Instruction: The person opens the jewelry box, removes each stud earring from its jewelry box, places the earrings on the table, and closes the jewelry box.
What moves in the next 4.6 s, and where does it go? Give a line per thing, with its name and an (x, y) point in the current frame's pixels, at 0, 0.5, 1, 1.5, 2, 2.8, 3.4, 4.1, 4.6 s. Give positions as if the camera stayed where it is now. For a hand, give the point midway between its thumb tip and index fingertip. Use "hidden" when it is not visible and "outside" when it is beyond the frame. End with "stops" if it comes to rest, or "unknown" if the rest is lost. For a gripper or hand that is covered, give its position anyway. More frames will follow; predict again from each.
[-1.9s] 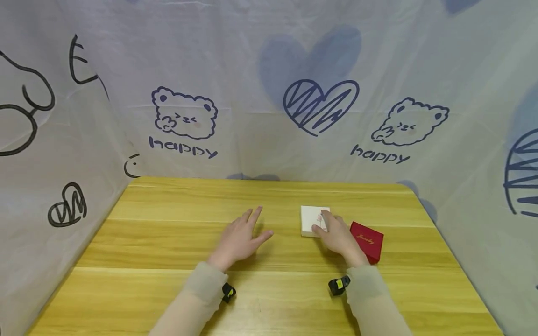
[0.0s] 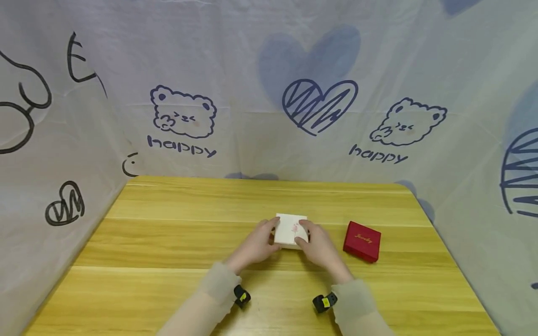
white jewelry box lid: (291, 230) (272, 238) (263, 246) stops
white jewelry box base with black insert: (290, 246) (271, 257) (262, 265) stops
left hand: (278, 228) (259, 239) (251, 247) stops
right hand: (294, 226) (276, 235) (268, 242) (269, 243) (267, 244) stops

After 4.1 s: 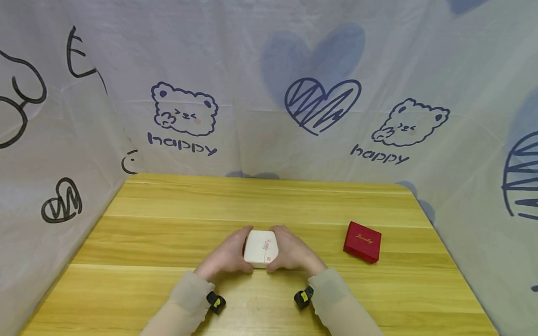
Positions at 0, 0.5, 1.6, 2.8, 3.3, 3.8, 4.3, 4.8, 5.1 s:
white jewelry box lid: (261, 246) (262, 247) (265, 241) (279, 212) stops
white jewelry box base with black insert: (261, 266) (261, 266) (262, 263) (263, 250) stops
right hand: (266, 246) (266, 246) (268, 240) (283, 212) (283, 211) (282, 212) (284, 212) (285, 220) (277, 231)

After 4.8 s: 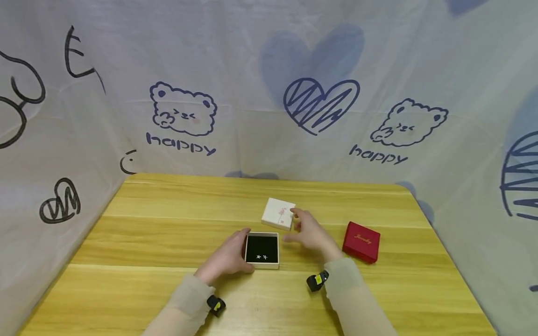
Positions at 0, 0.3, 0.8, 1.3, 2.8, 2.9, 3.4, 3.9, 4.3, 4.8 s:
left hand: (251, 244) (251, 244) (250, 244) (251, 244) (257, 253) stops
right hand: (284, 220) (276, 231) (268, 240) (267, 242) unknown

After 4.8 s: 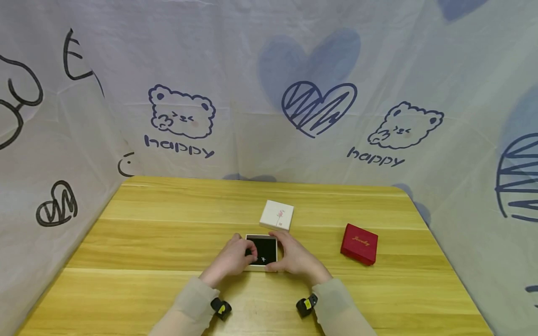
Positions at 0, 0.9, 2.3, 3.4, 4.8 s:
silver star stud earring: (256, 259) (257, 259) (256, 257) (252, 258) (217, 236)
left hand: (255, 254) (256, 256) (254, 254) (251, 252) (219, 232)

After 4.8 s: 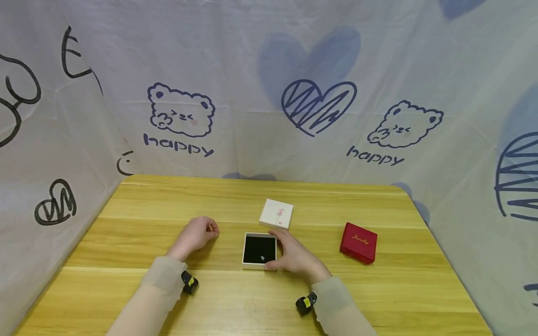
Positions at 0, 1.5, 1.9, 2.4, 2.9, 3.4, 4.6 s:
left hand: (219, 231) (232, 230) (252, 244) (259, 252) (262, 252) (262, 254) (258, 254)

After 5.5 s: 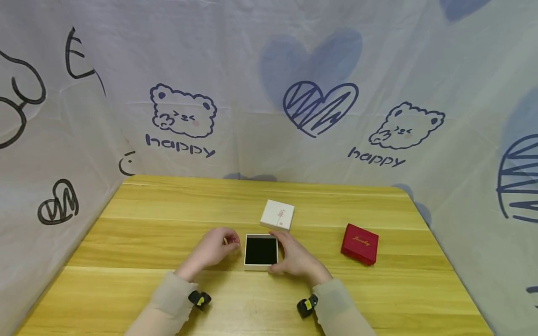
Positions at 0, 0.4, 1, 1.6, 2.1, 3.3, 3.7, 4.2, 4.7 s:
silver star stud earring: (239, 245) (218, 240) (208, 235) (208, 236) (210, 236) hidden (210, 236) stops
left hand: (238, 242) (219, 235) (209, 232) (210, 232) (210, 232) (230, 234) (241, 243) (248, 246) (249, 246)

